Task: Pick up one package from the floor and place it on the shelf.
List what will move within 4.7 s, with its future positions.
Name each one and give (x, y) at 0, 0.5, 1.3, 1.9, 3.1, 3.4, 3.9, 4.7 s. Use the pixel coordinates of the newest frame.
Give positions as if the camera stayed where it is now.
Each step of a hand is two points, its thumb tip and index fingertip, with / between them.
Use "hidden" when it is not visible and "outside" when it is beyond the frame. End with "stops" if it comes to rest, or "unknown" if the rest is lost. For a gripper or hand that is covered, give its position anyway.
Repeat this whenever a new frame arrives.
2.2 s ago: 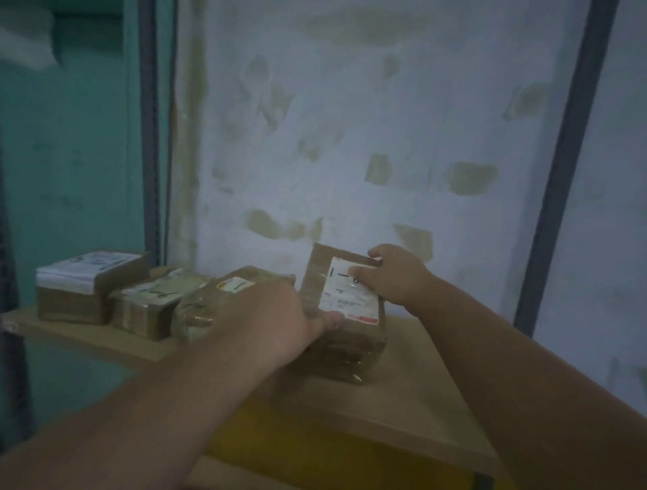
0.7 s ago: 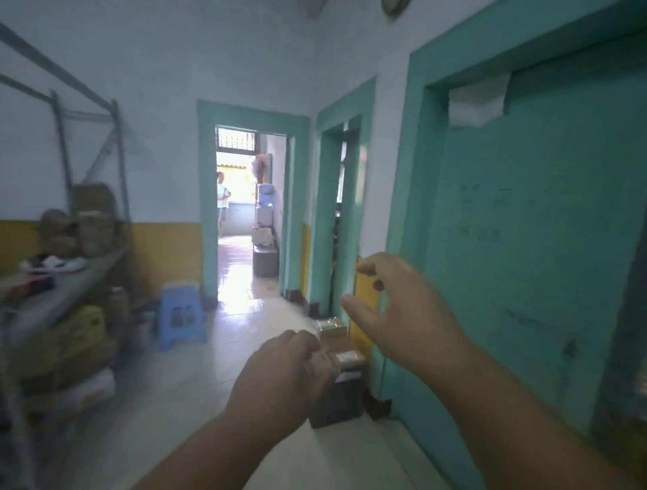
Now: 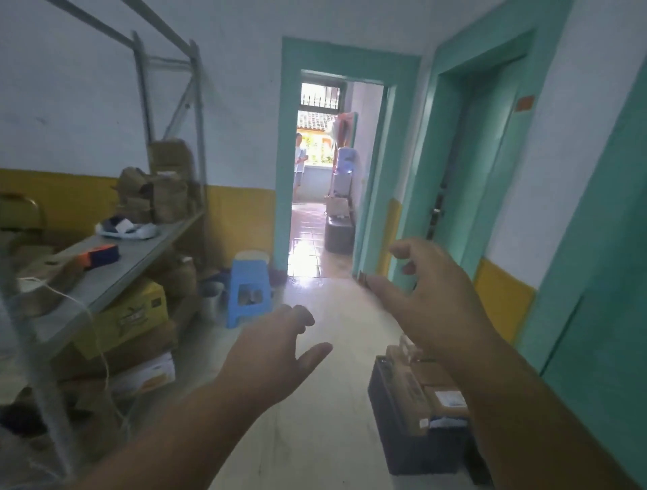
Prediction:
taped brown package marked 1-6: (412, 349) (412, 349) (412, 349) (423, 347) (426, 280) (428, 273) (484, 242) outside
left hand: (331, 344)/(316, 320) (398, 288)/(394, 281) (403, 282)/(402, 282) (407, 327)/(404, 326) (402, 263)/(408, 260) (400, 258)/(407, 255) (447, 246)/(460, 242) (620, 363)/outside
right hand: (368, 273)/(382, 248) (416, 244)/(429, 234) (420, 262)/(431, 261) (429, 325)/(439, 327) (431, 258)/(441, 254) (428, 244)/(439, 240) (464, 205)/(479, 188) outside

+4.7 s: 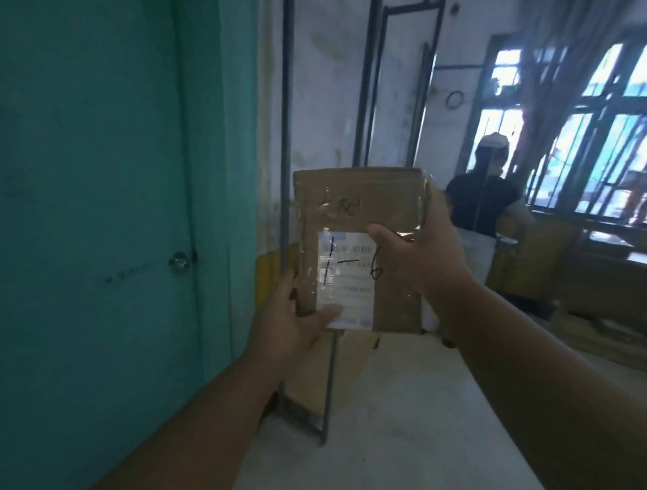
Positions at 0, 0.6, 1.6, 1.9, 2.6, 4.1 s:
taped brown package marked 1-6: (359, 250) (509, 204) (463, 176) (439, 167) (418, 161) (432, 167)
left hand: (343, 307)/(323, 272) (499, 227)/(485, 210) (459, 192)/(455, 180) (440, 188)/(435, 173) (413, 175)/(408, 153) (415, 193)/(414, 183)
right hand: (369, 227)/(409, 177) (529, 184)/(555, 158) (472, 167)/(479, 157) (442, 158)/(443, 150) (418, 162)/(409, 147) (428, 175)/(421, 160)

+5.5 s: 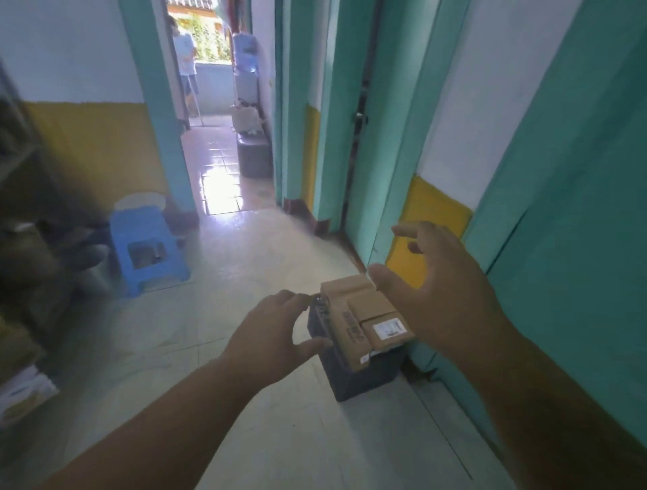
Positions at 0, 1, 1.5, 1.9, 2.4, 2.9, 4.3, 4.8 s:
long cardboard box with blue lettering: (349, 332) (349, 332) (351, 332) (345, 339) (331, 325) (335, 277) (417, 356) outside
left hand: (330, 342)/(320, 300) (340, 261)/(343, 259) (338, 307)/(341, 302) (335, 312)/(338, 313) (319, 287)/(315, 292) (298, 240)/(319, 241) (382, 293)/(388, 293) outside
right hand: (371, 264)/(386, 225) (361, 233)/(373, 232) (362, 317)/(373, 321) (354, 333)/(368, 340) (347, 321)/(350, 330) (342, 269)/(348, 286) (417, 329)/(461, 361) outside

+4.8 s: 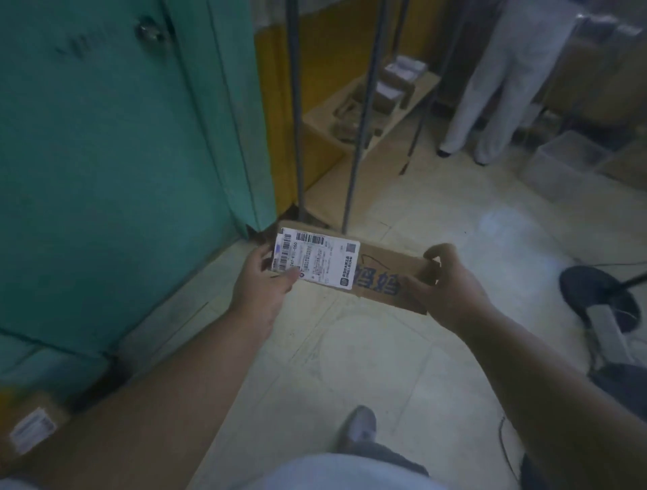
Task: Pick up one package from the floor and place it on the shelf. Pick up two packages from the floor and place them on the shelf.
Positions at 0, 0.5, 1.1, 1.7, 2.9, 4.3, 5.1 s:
long cardboard box with blue lettering: (354, 268) (454, 165) (525, 110) (480, 46) (426, 41) hidden hidden
left hand: (299, 270)/(281, 242) (432, 153)/(417, 126) (510, 101)/(492, 81) (467, 41)/(449, 27) (415, 36)/(405, 25) (481, 95)/(466, 95) (443, 230)/(431, 254)
right hand: (402, 274)/(424, 258) (481, 183)/(499, 177) (551, 120)/(564, 115) (503, 50)/(506, 47) (444, 49)/(441, 41) (483, 56)/(465, 52) (424, 165)/(390, 165)

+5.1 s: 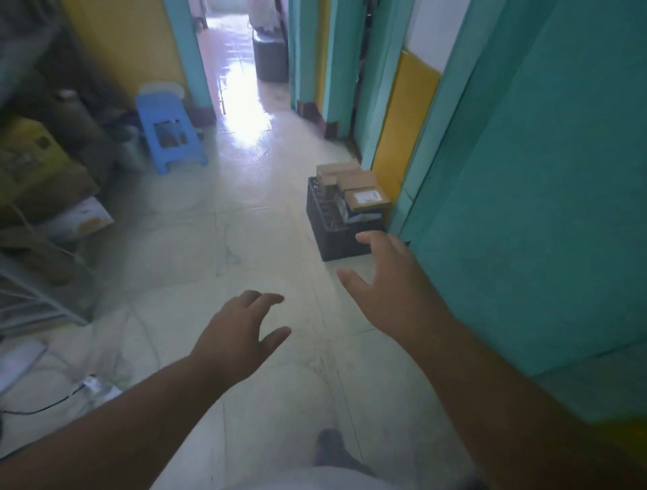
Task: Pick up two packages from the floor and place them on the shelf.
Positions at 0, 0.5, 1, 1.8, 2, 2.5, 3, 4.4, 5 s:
flat cardboard box marked 1-8: (367, 198) (367, 198) (367, 198) (365, 196) (363, 193) (338, 172) (319, 173) (316, 181) (323, 133)
flat cardboard box marked 1-8 with small red sticker: (357, 181) (357, 181) (357, 181) (357, 181) (357, 181) (357, 181) (360, 181) (359, 188) (366, 141)
left hand: (289, 328)/(281, 297) (286, 170)/(283, 159) (348, 155)/(347, 153) (349, 194)/(345, 197) (349, 192)/(343, 196) (331, 173)/(327, 180) (311, 177)/(310, 179) (307, 183)/(305, 186) (312, 137)/(310, 142)
right hand: (341, 261)/(356, 228) (326, 130)/(340, 123) (380, 128)/(390, 125) (376, 194)/(388, 192) (377, 190)/(388, 190) (359, 167)/(363, 170) (342, 175)/(345, 169) (339, 190)/(353, 181) (361, 139)/(370, 139)

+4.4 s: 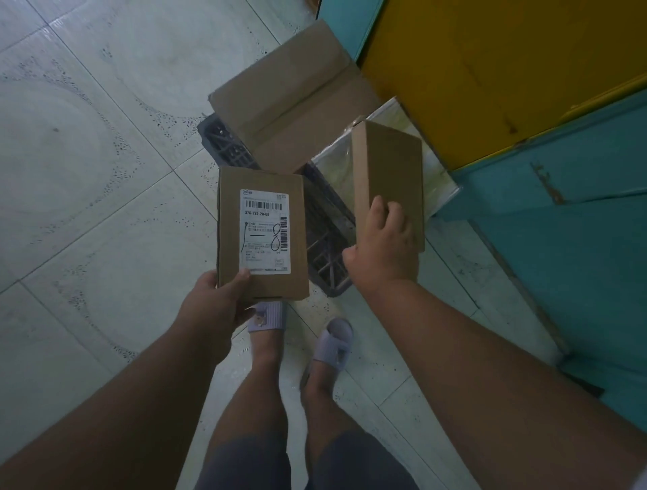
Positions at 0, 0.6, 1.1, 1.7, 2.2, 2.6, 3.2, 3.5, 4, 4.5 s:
flat cardboard box marked 1-8: (263, 233) (292, 252) hidden hidden hidden outside outside outside outside outside
flat cardboard box marked 1-8 with small red sticker: (389, 182) (548, 145) hidden hidden hidden hidden outside outside outside outside
left hand: (246, 270)/(241, 269) (237, 360)/(218, 331) unknown
right hand: (352, 243)/(382, 195) outside unknown

